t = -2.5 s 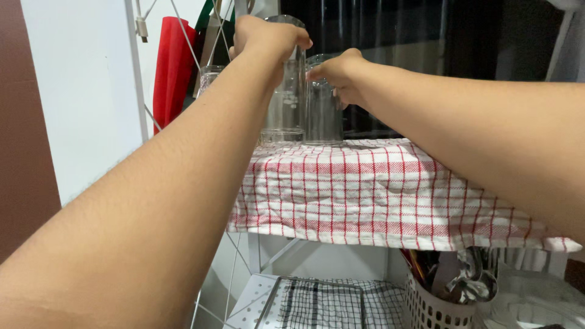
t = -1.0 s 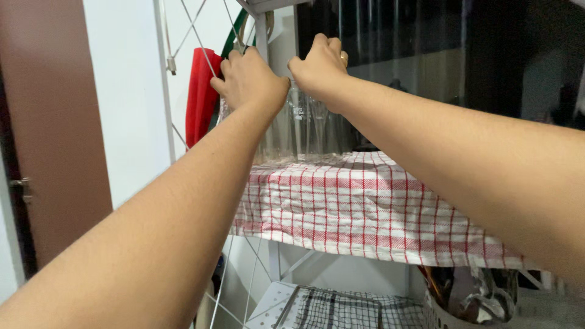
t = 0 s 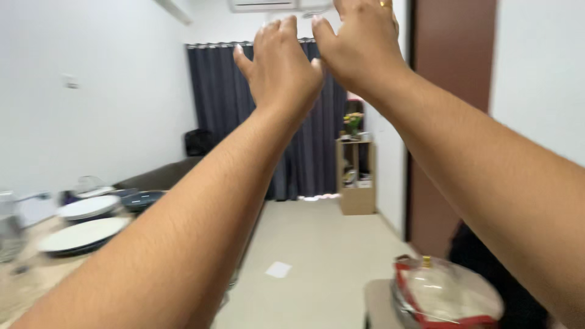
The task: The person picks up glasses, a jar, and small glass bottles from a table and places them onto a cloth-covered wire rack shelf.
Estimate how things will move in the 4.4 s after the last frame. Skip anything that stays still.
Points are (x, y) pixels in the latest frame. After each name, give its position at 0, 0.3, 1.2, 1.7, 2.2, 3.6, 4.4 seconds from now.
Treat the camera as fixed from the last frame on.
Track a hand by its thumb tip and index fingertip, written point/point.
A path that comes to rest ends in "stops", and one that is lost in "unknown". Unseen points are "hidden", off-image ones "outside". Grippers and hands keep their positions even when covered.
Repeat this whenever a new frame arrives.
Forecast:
left hand: (311, 60)/(286, 21) outside outside (2, 268)/outside outside outside outside
right hand: (317, 24)/(328, 10) (60, 112)/(82, 73) (16, 249)/(21, 234) (2, 266)/(7, 250) outside/(3, 208) outside outside

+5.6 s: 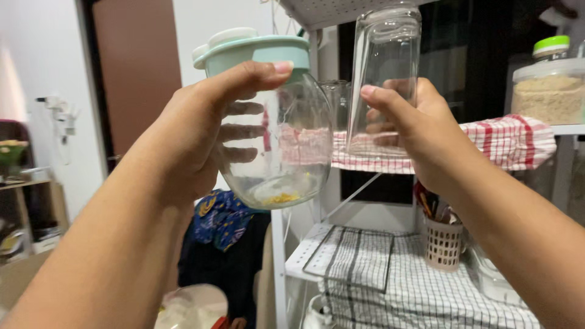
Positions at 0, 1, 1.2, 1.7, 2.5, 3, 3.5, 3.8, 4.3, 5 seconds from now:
tall clear drinking glass: (386, 82) (360, 100) (358, 100) (359, 101) (357, 102) (356, 103) (359, 103) (359, 103) hidden hidden
round glass jar with mint lid: (267, 123) (313, 92) (315, 88) (311, 101) (313, 103) (294, 104) (294, 104) (294, 104) hidden hidden
left hand: (268, 75)/(274, 91) (322, 73)/(313, 75) (327, 73)/(317, 69) (328, 89)/(302, 90) (324, 98)/(305, 71) (327, 100)/(312, 74) (342, 109)/(332, 88) (301, 111)/(288, 85) unknown
right hand: (370, 93)/(384, 88) (347, 102)/(372, 102) (347, 104)/(369, 104) (346, 110)/(376, 98) (349, 119)/(379, 93) (349, 123)/(382, 94) (353, 122)/(373, 98) (317, 99)/(319, 75) outside unknown

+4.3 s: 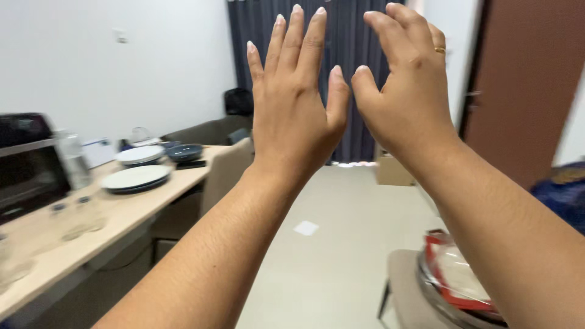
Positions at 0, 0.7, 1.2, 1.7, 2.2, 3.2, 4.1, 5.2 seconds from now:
small glass bottle with gray cap: (64, 222) (64, 222) (64, 222) (65, 223) (42, 198) outside (67, 191) hidden
small glass bottle with gray cap: (90, 215) (90, 215) (90, 215) (88, 217) (75, 192) (23, 257) (123, 185) hidden
left hand: (334, 77)/(314, 14) outside (46, 211)/(32, 198) (76, 225)/(58, 223) (52, 191)/(54, 195) outside (56, 164)/(80, 155) unknown
right hand: (362, 70)/(365, 16) (12, 195)/(4, 167) (77, 208)/(91, 182) (80, 223)/(99, 201) (69, 184)/(74, 189) outside/(17, 258) (135, 148)/(134, 158) unknown

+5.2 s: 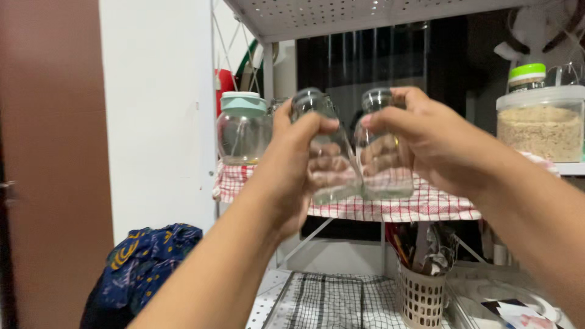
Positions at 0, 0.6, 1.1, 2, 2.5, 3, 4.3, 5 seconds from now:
small glass bottle with gray cap: (326, 148) (361, 123) (344, 134) (349, 133) (349, 132) (367, 132) hidden hidden
small glass bottle with gray cap: (383, 146) (374, 107) (363, 130) (358, 131) (357, 132) (357, 132) hidden hidden
left hand: (332, 117)/(304, 95) (376, 111)/(341, 106) (359, 128)/(343, 128) (361, 142)/(337, 140) (364, 144)/(335, 142) (372, 96)/(355, 84) unknown
right hand: (368, 116)/(370, 105) (361, 96)/(361, 104) (353, 124)/(355, 127) (348, 140)/(342, 140) (354, 144)/(357, 140) (367, 63)/(370, 61) unknown

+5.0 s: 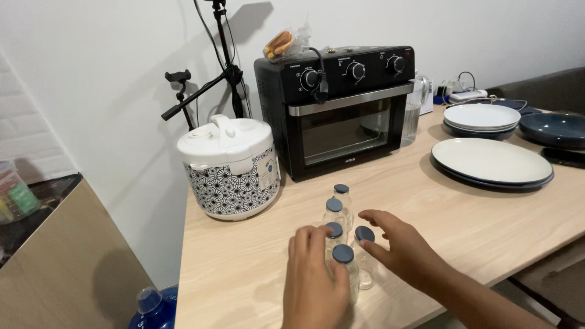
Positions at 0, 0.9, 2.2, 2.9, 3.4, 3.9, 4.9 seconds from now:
small glass bottle with gray cap: (346, 272) (346, 272) (345, 276) (382, 217) hidden hidden hidden
small glass bottle with gray cap: (365, 259) (365, 259) (364, 253) (443, 212) hidden hidden hidden
left hand: (333, 266)/(327, 234) (352, 270)/(344, 249) (361, 284)/(333, 246) (408, 223)/(354, 179) unknown
right hand: (361, 245)/(360, 218) (356, 248)/(355, 231) (355, 265)/(373, 233) (430, 223)/(465, 173) unknown

